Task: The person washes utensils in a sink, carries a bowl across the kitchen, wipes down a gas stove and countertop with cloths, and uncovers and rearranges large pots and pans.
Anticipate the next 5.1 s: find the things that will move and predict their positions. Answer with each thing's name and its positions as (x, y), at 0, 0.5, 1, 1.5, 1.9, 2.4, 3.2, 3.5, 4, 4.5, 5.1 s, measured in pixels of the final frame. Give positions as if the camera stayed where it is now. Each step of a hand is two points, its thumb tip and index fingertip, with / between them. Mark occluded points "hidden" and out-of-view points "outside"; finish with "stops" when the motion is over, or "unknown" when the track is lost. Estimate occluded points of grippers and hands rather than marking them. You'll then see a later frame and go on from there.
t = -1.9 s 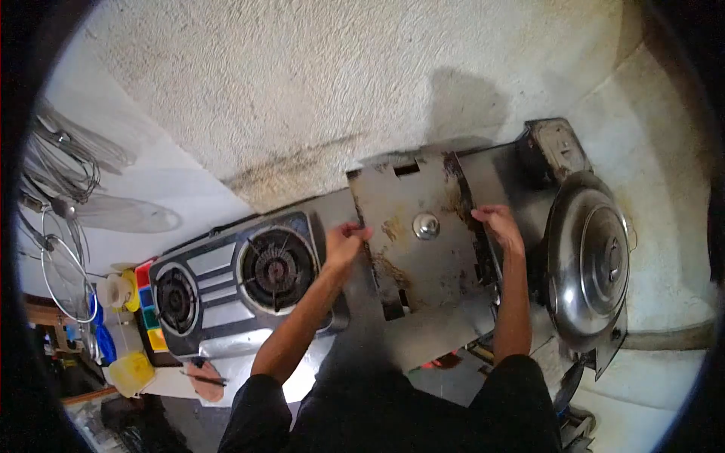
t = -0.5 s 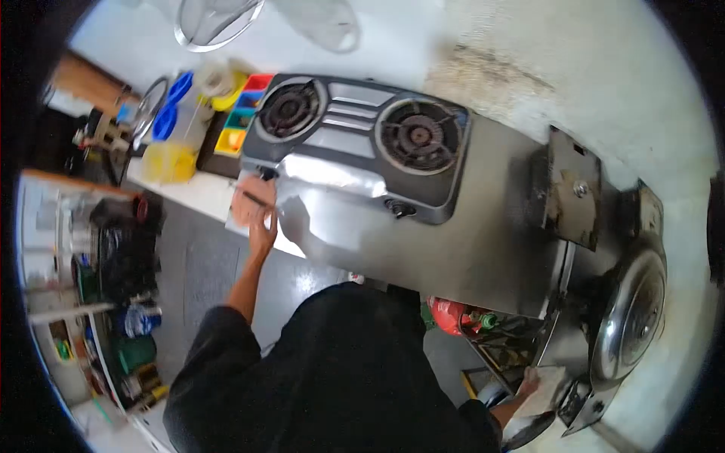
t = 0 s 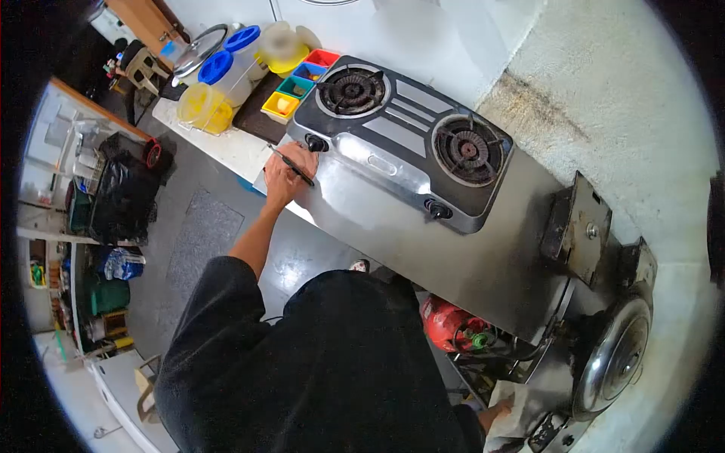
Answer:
black-handled knife: (291, 165) (262, 152) (220, 152) stops
grey-beige cleaning cloth: (510, 409) (500, 404) (503, 353) (413, 271) (355, 220) (359, 214) (431, 253) (452, 265) (470, 279) (512, 236) (527, 204)
left hand: (299, 176)/(290, 163) (275, 151)/(270, 163) (350, 191)/(351, 183) (393, 263)/(415, 258) (338, 193)/(353, 183) (336, 252)/(350, 235) unknown
right hand: (503, 393)/(513, 403) (513, 392)/(521, 399) (506, 371)/(520, 365) (408, 281)/(422, 261) (391, 224)/(399, 217) (377, 270)/(375, 261) (422, 384)/(418, 386) (452, 366)/(449, 366) (452, 282)/(474, 271) (491, 228)/(513, 216) (508, 200)/(524, 190)

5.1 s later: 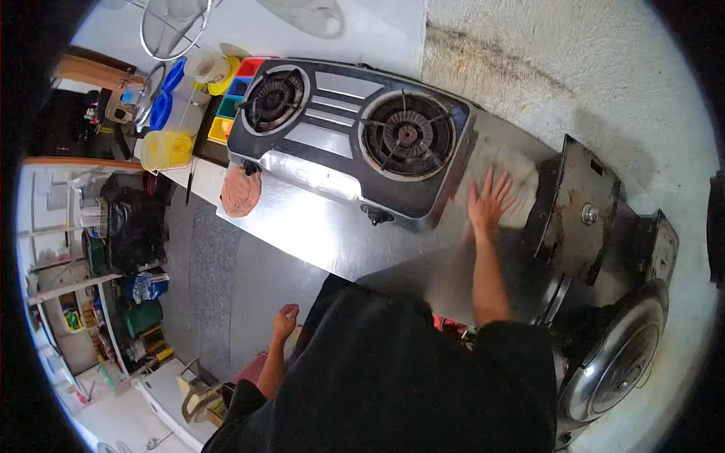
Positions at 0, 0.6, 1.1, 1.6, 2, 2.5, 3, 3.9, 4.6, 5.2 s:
grey-beige cleaning cloth: (501, 185) (424, 265) (331, 29) (335, 28) (267, 40) (272, 31) (290, 41) outside (367, 31) (389, 53)
left hand: (296, 309)/(296, 306) (245, 220)/(245, 215) (227, 186)/(227, 181) (229, 182)/(227, 179) (290, 64)/(290, 51) (273, 19)/(261, 22) (272, 26)/(264, 34) outside (348, 39)/(361, 31) (369, 60)/(387, 58)
right hand: (472, 184)/(494, 168) (435, 265)/(438, 257) (335, 16)/(342, 3) (331, 23)/(319, 18) (258, 41)/(255, 31) (304, 56)/(308, 53) (444, 167)/(445, 171) (446, 255)/(443, 257) (438, 243)/(436, 246) (439, 240)/(435, 247)

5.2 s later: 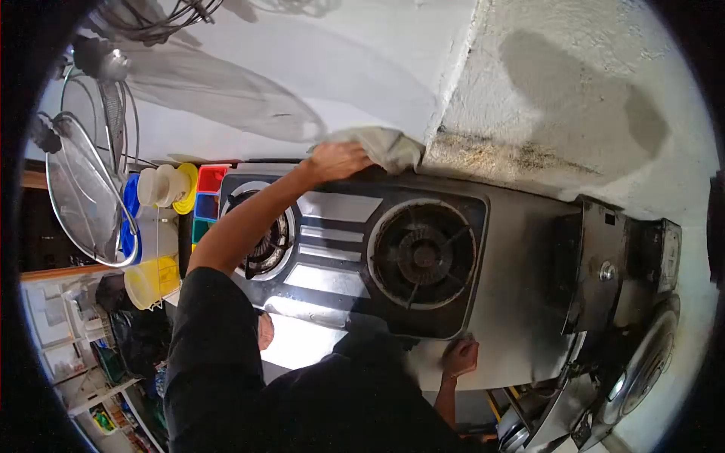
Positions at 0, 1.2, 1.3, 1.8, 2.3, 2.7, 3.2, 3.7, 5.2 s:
grey-beige cleaning cloth: (376, 148) (206, 380) (213, 369) (255, 332) (221, 331) (233, 328) (234, 328) (232, 330) (250, 338)
round orange cloth pad: (264, 331) (269, 321) (288, 324) (355, 334) (322, 280) (326, 306) (330, 314) (324, 314) (291, 301)
left hand: (354, 164)/(375, 156) (216, 381)/(207, 369) (225, 366)/(217, 355) (268, 331)/(258, 312) (220, 321)/(219, 310) (247, 326)/(225, 314) (248, 325)/(226, 313) (244, 325)/(223, 313) (267, 352)/(255, 331)
right hand: (468, 338)/(466, 344) (266, 347)/(258, 339) (282, 349)/(274, 340) (327, 343)/(333, 341) (291, 301)/(298, 291) (293, 325)/(295, 312) (308, 340)/(300, 326) (305, 338)/(299, 331) (278, 333)/(274, 325)

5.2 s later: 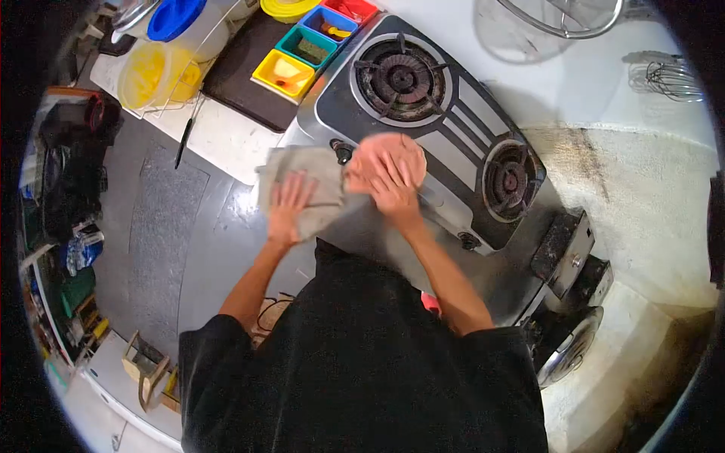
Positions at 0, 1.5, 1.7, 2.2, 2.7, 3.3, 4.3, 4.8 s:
grey-beige cleaning cloth: (300, 190) (284, 173) (284, 172) stops
round orange cloth pad: (386, 163) (353, 138) (326, 118) (361, 20) (353, 35) (350, 36) (352, 28) (384, 7)
left hand: (313, 214)/(318, 182) (305, 186)/(291, 155) unknown
right hand: (381, 190)/(379, 179) (344, 161)/(336, 140) (319, 136)/(313, 124) (360, 31)/(358, 25) (355, 39)/(353, 32) (356, 38)/(355, 31) (341, 37)/(349, 42) (391, 16)/(390, 12)

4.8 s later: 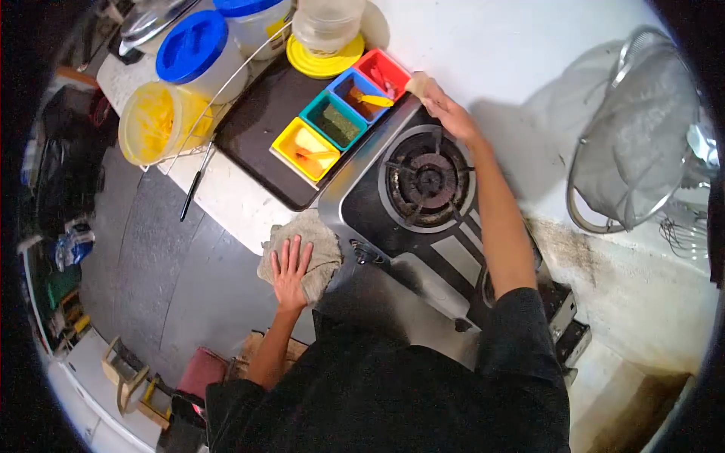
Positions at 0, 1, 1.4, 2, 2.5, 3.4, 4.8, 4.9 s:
grey-beige cleaning cloth: (300, 256) (313, 262) (319, 269) (332, 281) (376, 308) (206, 338) (453, 298) (452, 282)
round orange cloth pad: (424, 89) (530, 260) (524, 233) (528, 278) (495, 320) (347, 338) (498, 347) (495, 343)
left hand: (321, 273)/(309, 243) (322, 274)/(314, 246) (330, 277)/(318, 251) (347, 284)/(334, 262) (384, 326)/(389, 310) (187, 368)/(187, 334) (457, 332)/(474, 305) (450, 315)/(470, 297)
right hand: (430, 104)/(427, 95) (533, 265)/(537, 254) (531, 239)/(526, 233) (529, 277)/(534, 268) (500, 317)/(500, 312) (360, 317)/(357, 309) (511, 359)/(509, 345) (506, 355)/(504, 342)

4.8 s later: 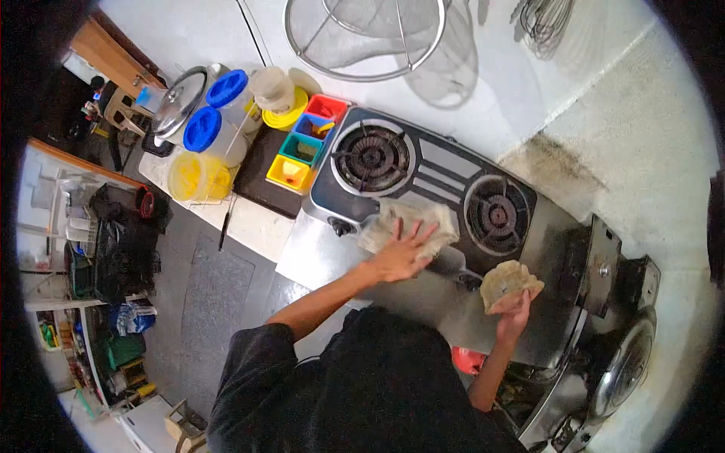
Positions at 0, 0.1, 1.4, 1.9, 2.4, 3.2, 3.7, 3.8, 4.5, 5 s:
grey-beige cleaning cloth: (410, 230) (419, 226) (461, 268) (470, 269) (499, 280) (484, 306) (328, 266) (361, 268) (387, 272) (420, 262)
round orange cloth pad: (510, 287) (509, 286) (519, 308) (531, 324) (528, 330) (515, 374) (487, 401) (480, 408) (471, 418) (481, 407)
left hand: (431, 264)/(439, 234) (433, 260)/(446, 237) (465, 297)/(477, 283) (438, 242)/(454, 243) (496, 302)/(511, 282) (481, 333)/(494, 323) (362, 271)/(358, 250) (397, 277)/(393, 257) (401, 281)/(405, 260) (428, 285)/(436, 259)
right hand: (529, 294)/(524, 281) (527, 295)/(522, 284) (535, 314)/(531, 306) (547, 335)/(545, 324) (539, 340)/(540, 332) (523, 384)/(524, 375) (496, 412)/(498, 404) (489, 418)/(492, 410) (479, 429)/(484, 421) (491, 416)/(495, 408)

